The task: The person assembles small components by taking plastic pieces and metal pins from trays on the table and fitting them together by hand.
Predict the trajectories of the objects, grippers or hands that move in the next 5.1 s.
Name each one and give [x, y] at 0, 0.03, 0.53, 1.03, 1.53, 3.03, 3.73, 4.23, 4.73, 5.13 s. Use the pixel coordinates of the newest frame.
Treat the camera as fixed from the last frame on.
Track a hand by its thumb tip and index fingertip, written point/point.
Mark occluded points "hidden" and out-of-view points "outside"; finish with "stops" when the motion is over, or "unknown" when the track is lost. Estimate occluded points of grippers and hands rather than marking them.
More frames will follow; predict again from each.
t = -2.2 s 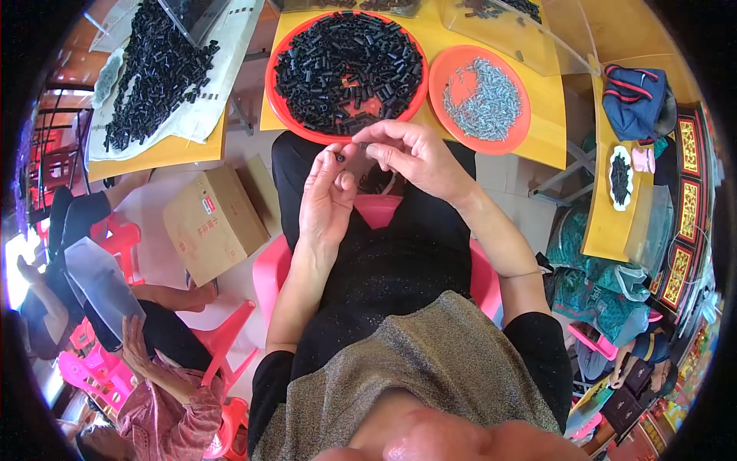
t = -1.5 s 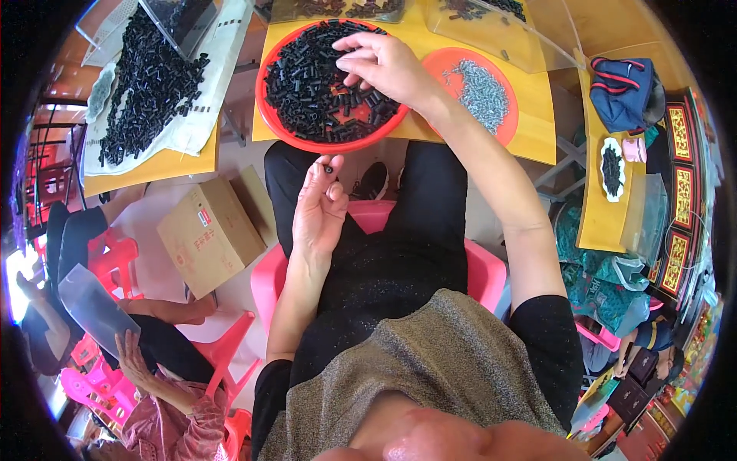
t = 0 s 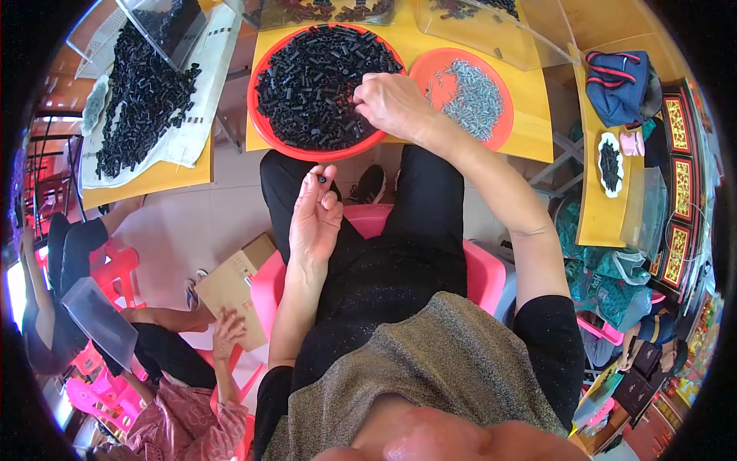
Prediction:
small black plastic piece: [321, 180] [321, 180] [326, 186] [314, 229] [316, 242] [315, 244] [346, 256] [367, 265] [381, 200] hidden
small black plastic insert: hidden hidden hidden [324, 242] [327, 257] [324, 253] [352, 263] hidden hidden hidden
left hand: [304, 178]/[316, 168] [305, 178]/[317, 168] [307, 188]/[319, 175] [295, 232]/[300, 213] [300, 245]/[302, 223] [311, 254]/[314, 225] [338, 256]/[358, 243] [357, 254]/[373, 249] [290, 386]/[270, 364] outside
right hand: [362, 106]/[365, 103] [361, 106]/[365, 102] [363, 157]/[366, 147] [337, 249]/[338, 234] [335, 258]/[335, 267] [333, 251]/[327, 232] [357, 278]/[357, 254] [378, 278]/[387, 250] [391, 224]/[412, 206] outside

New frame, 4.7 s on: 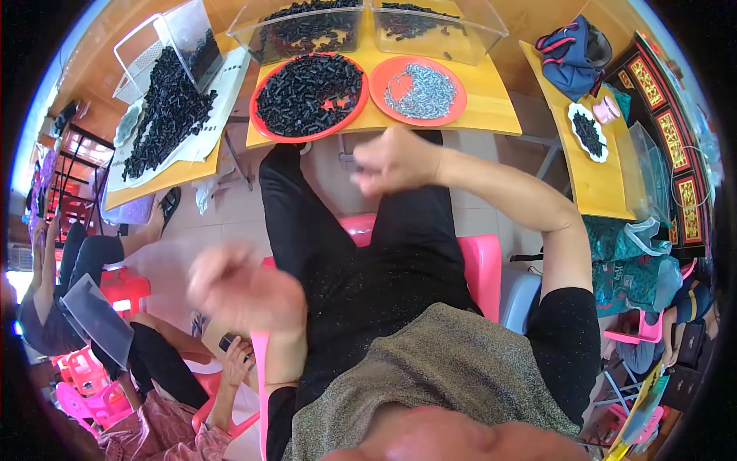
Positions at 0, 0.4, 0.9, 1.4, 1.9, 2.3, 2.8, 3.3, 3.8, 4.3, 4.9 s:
small black plastic piece: hidden hidden hidden [320, 106] [360, 192] [333, 186] [323, 178] [327, 182] [321, 180] stops
left hand: [224, 280]/[214, 258] outside outside outside [354, 197]/[361, 187] [321, 186]/[328, 173] [311, 184]/[315, 169] [314, 185]/[319, 171] [309, 185]/[313, 170] stops
right hand: [361, 184]/[379, 169] outside [343, 99]/[334, 99] [324, 111]/[326, 108] [367, 196]/[360, 202] [412, 79]/[416, 79] [401, 75]/[410, 80] [403, 79]/[410, 81] [404, 86]/[408, 87] [402, 89]/[404, 88] [409, 83]/[409, 84]

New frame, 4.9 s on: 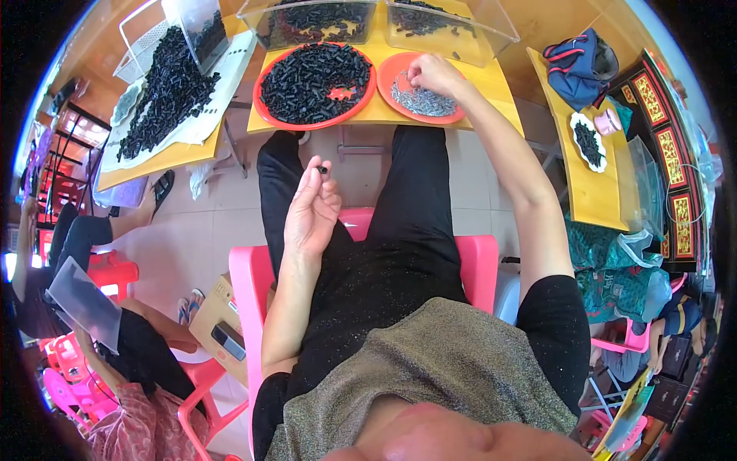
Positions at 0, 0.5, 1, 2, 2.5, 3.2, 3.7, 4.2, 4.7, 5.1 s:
left hand: [308, 173]/[314, 158] [305, 172]/[309, 156] [323, 177]/[322, 161] [320, 176]/[327, 162] [315, 173]/[323, 160] [304, 172]/[311, 157] [310, 176]/[309, 159] [311, 180]/[310, 162] [311, 182]/[308, 163] [307, 188]/[307, 170]
right hand: [416, 79]/[415, 80] [386, 88]/[394, 88] [340, 178]/[339, 157] [336, 87]/[334, 83] [334, 84]/[336, 83] [323, 89]/[327, 84] [338, 175]/[333, 157] [338, 183]/[341, 153] [337, 191]/[349, 161] [337, 191]/[356, 160]

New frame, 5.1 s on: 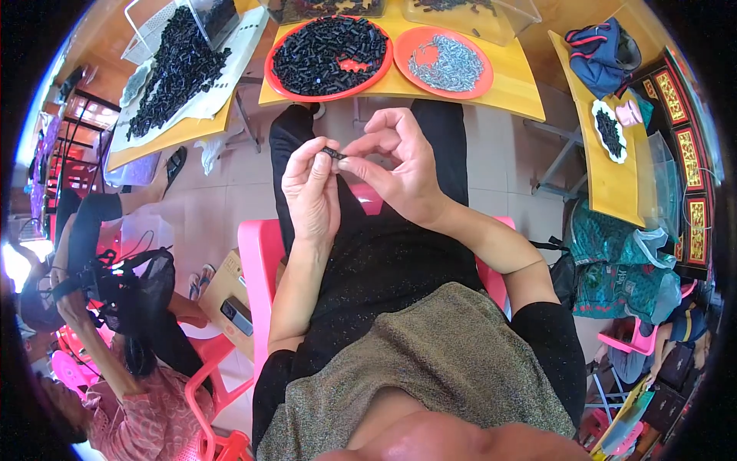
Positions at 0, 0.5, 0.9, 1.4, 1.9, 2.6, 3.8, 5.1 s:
small black plastic piece: [329, 152] [336, 151] [346, 149] [367, 163] hidden hidden hidden hidden
left hand: [319, 159]/[319, 141] [328, 155]/[329, 133] [335, 151]/[353, 141] [359, 157]/[376, 163] [368, 158]/[384, 173] outside [233, 256]/[229, 256] [352, 133]/[362, 130]
right hand: [349, 163]/[370, 131] [347, 168]/[348, 139] [355, 171]/[351, 139] [374, 176]/[388, 153] [376, 174]/[396, 154] outside [367, 61]/[372, 53] [428, 61]/[427, 60]

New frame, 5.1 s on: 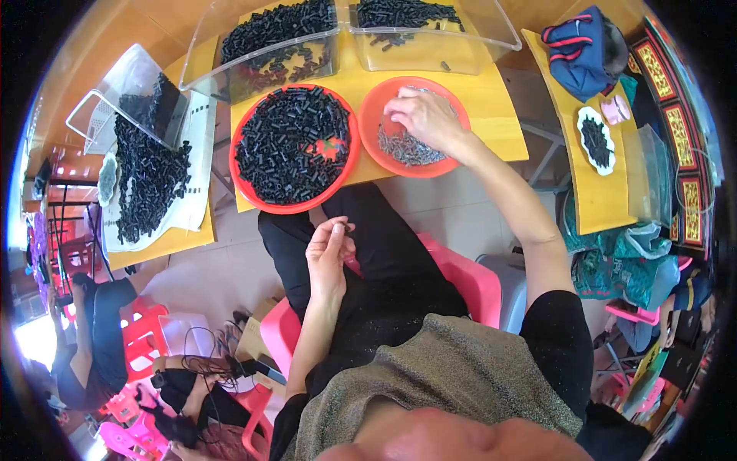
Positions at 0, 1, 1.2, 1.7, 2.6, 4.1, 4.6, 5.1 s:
small black plastic piece: hidden [329, 245] [328, 253] [326, 257] [316, 257] [323, 284] [322, 290] [332, 290]
small black plastic insert: hidden hidden hidden hidden [313, 226] [332, 287] [332, 289] [340, 295]
left hand: [336, 226]/[344, 219] [318, 251]/[325, 241] [319, 260]/[325, 250] [315, 261]/[322, 252] [306, 263]/[312, 255] [315, 290]/[311, 281] [319, 293]/[312, 287] [324, 289]/[320, 280]
right hand: [396, 118]/[396, 115] [361, 211]/[355, 207] [346, 260]/[340, 255] [337, 236]/[335, 228] [322, 233]/[301, 217] [338, 287]/[337, 280] [336, 294]/[341, 284] [344, 309]/[332, 289]

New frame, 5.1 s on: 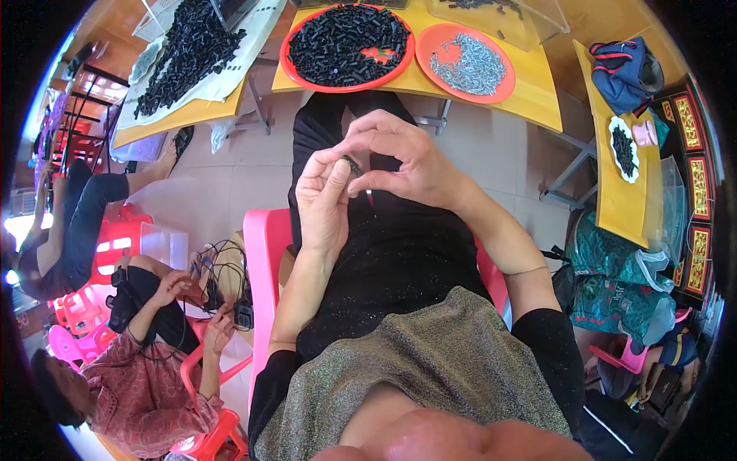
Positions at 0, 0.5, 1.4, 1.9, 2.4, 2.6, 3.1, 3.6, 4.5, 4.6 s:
small black plastic piece: [350, 163] [353, 159] [371, 178] [372, 175] [373, 173] [374, 173] hidden hidden hidden hidden
left hand: [341, 162]/[340, 153] [348, 159]/[367, 161] [357, 162]/[378, 183] [370, 164]/[381, 188] [377, 174]/[382, 174] [377, 173]/[378, 172] [370, 166]/[379, 166] [367, 164]/[375, 163] [347, 155]/[357, 145] [345, 154]/[355, 144]
right hand: [357, 187]/[353, 154] [359, 188]/[355, 156] [375, 197]/[389, 164] [378, 189]/[396, 164] [375, 192]/[393, 170] [371, 186]/[390, 168] outside [386, 51]/[389, 47] [454, 41]/[449, 41] [452, 46]/[446, 46]

